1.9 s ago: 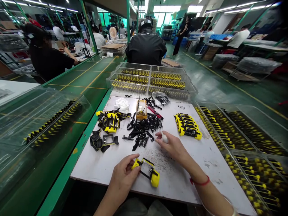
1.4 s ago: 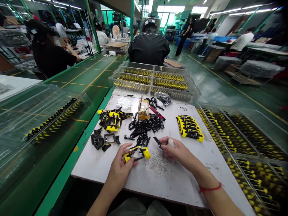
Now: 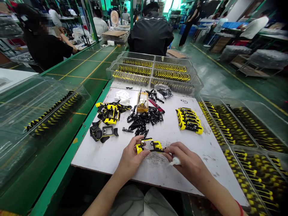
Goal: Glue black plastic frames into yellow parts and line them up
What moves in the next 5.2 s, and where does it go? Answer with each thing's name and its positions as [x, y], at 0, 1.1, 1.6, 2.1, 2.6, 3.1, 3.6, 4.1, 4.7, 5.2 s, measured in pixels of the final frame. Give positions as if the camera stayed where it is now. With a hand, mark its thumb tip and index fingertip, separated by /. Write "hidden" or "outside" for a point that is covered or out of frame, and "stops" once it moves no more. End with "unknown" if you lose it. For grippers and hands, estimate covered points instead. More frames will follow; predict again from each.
small white glue bottle: [176, 161] [168, 164] [167, 163] [164, 154] [164, 153] [163, 156] [172, 149] [169, 150] stops
black plastic strip: [160, 150] [153, 153] [153, 152] [151, 153] [151, 153] [152, 154] [153, 152] [155, 154] stops
left hand: [148, 150]/[146, 139] [149, 150]/[148, 139] [150, 150]/[150, 142] [147, 147]/[149, 143] [150, 148]/[151, 144] [153, 150]/[150, 144] [150, 148]/[147, 141] stops
right hand: [170, 154]/[165, 156] [161, 155]/[157, 155] [161, 154]/[159, 155] [160, 155]/[158, 154] [159, 153]/[159, 151] [162, 155]/[158, 154] [161, 148]/[160, 145] [158, 154]/[160, 152] stops

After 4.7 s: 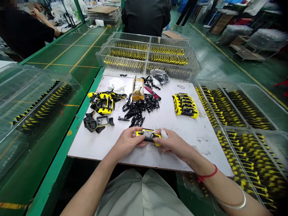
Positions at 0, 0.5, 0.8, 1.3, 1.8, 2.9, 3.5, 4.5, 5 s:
yellow and black toy car shell: [148, 136] [149, 136] [149, 135] [149, 131] [150, 132] [149, 136] [141, 132] [134, 133] [133, 133]
small white glue bottle: [164, 134] [164, 135] [164, 134] [166, 133] [169, 132] [152, 122] [151, 117] hidden hidden
left hand: [147, 135]/[145, 130] [147, 136]/[145, 129] [147, 135]/[145, 127] [143, 135]/[136, 121] [144, 138]/[152, 130] [147, 147]/[144, 126] [139, 142]/[137, 127] [134, 141]/[129, 128] [134, 141]/[129, 128]
right hand: [153, 139]/[156, 137] [153, 139]/[155, 137] [154, 138]/[155, 136] [155, 136]/[156, 134] [158, 132]/[158, 136] [150, 126]/[152, 127] [143, 121]/[146, 120] [143, 131]/[143, 128] [142, 131]/[142, 128]

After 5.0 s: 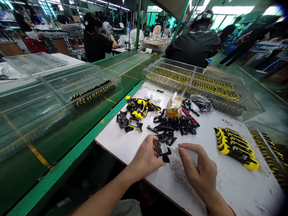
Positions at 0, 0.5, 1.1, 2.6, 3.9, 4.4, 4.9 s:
small white glue bottle: hidden hidden hidden [210, 155] [217, 139] [198, 138] [201, 139]
thin metal pin tool: hidden hidden hidden hidden [184, 135] [174, 135] [176, 138]
right hand: [181, 149]/[180, 147] [183, 149]/[183, 147] [188, 149]/[187, 148] [215, 144]/[206, 144] [195, 129]/[196, 128] [178, 131]/[180, 130] unknown

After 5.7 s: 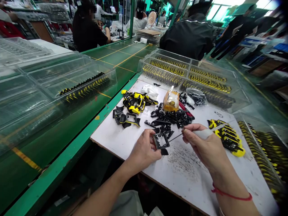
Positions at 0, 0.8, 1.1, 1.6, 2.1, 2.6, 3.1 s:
yellow and black toy car shell: [161, 141] [162, 142] [162, 142] [167, 148] [196, 154] [199, 159] [199, 164]
small white glue bottle: [203, 134] [211, 90] [186, 99] [185, 138] [243, 166] [252, 184] [228, 184]
thin metal pin tool: [176, 137] [192, 86] [178, 95] hidden hidden hidden hidden
left hand: [160, 151]/[155, 134] [159, 152]/[156, 136] [160, 152]/[157, 136] [157, 154]/[167, 139] [176, 156]/[171, 138] [194, 162]/[180, 148] [190, 163]/[189, 155]
right hand: [184, 130]/[185, 128] [196, 86]/[197, 87] [180, 97]/[178, 96] [171, 139]/[166, 133] [221, 158]/[211, 152] [230, 169]/[215, 158] [210, 173]/[210, 165]

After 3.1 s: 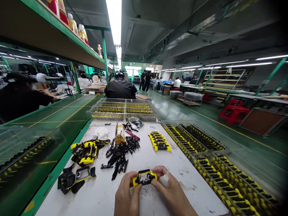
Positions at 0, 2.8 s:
yellow and black toy car shell: [145, 178] [151, 176]
left hand: [137, 183]/[136, 175] [142, 178]/[139, 170]
right hand: [154, 180]/[153, 173] [162, 180]/[159, 174]

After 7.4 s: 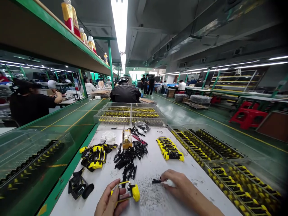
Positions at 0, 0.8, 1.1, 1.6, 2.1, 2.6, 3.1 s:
small white glue bottle: [170, 183] [162, 203] [160, 201] [156, 191] [154, 191] [154, 195] [155, 199]
yellow and black toy car shell: [126, 191] [142, 185] [142, 183] [141, 189] [141, 189] [143, 186] [144, 188]
black plastic strip: [157, 181] [145, 192] [145, 190] [143, 194] [143, 194] [147, 193] [146, 194]
left hand: [120, 183]/[118, 180] [136, 184]/[137, 177] [137, 185]/[138, 176] [138, 182]/[138, 178] [139, 184]/[140, 178] [143, 185]/[140, 179] unknown
right hand: [166, 184]/[162, 183] [155, 191]/[151, 194] [155, 190]/[150, 193] [153, 190]/[151, 192] [155, 192]/[149, 190] [161, 198]/[152, 193] [156, 203]/[153, 194]

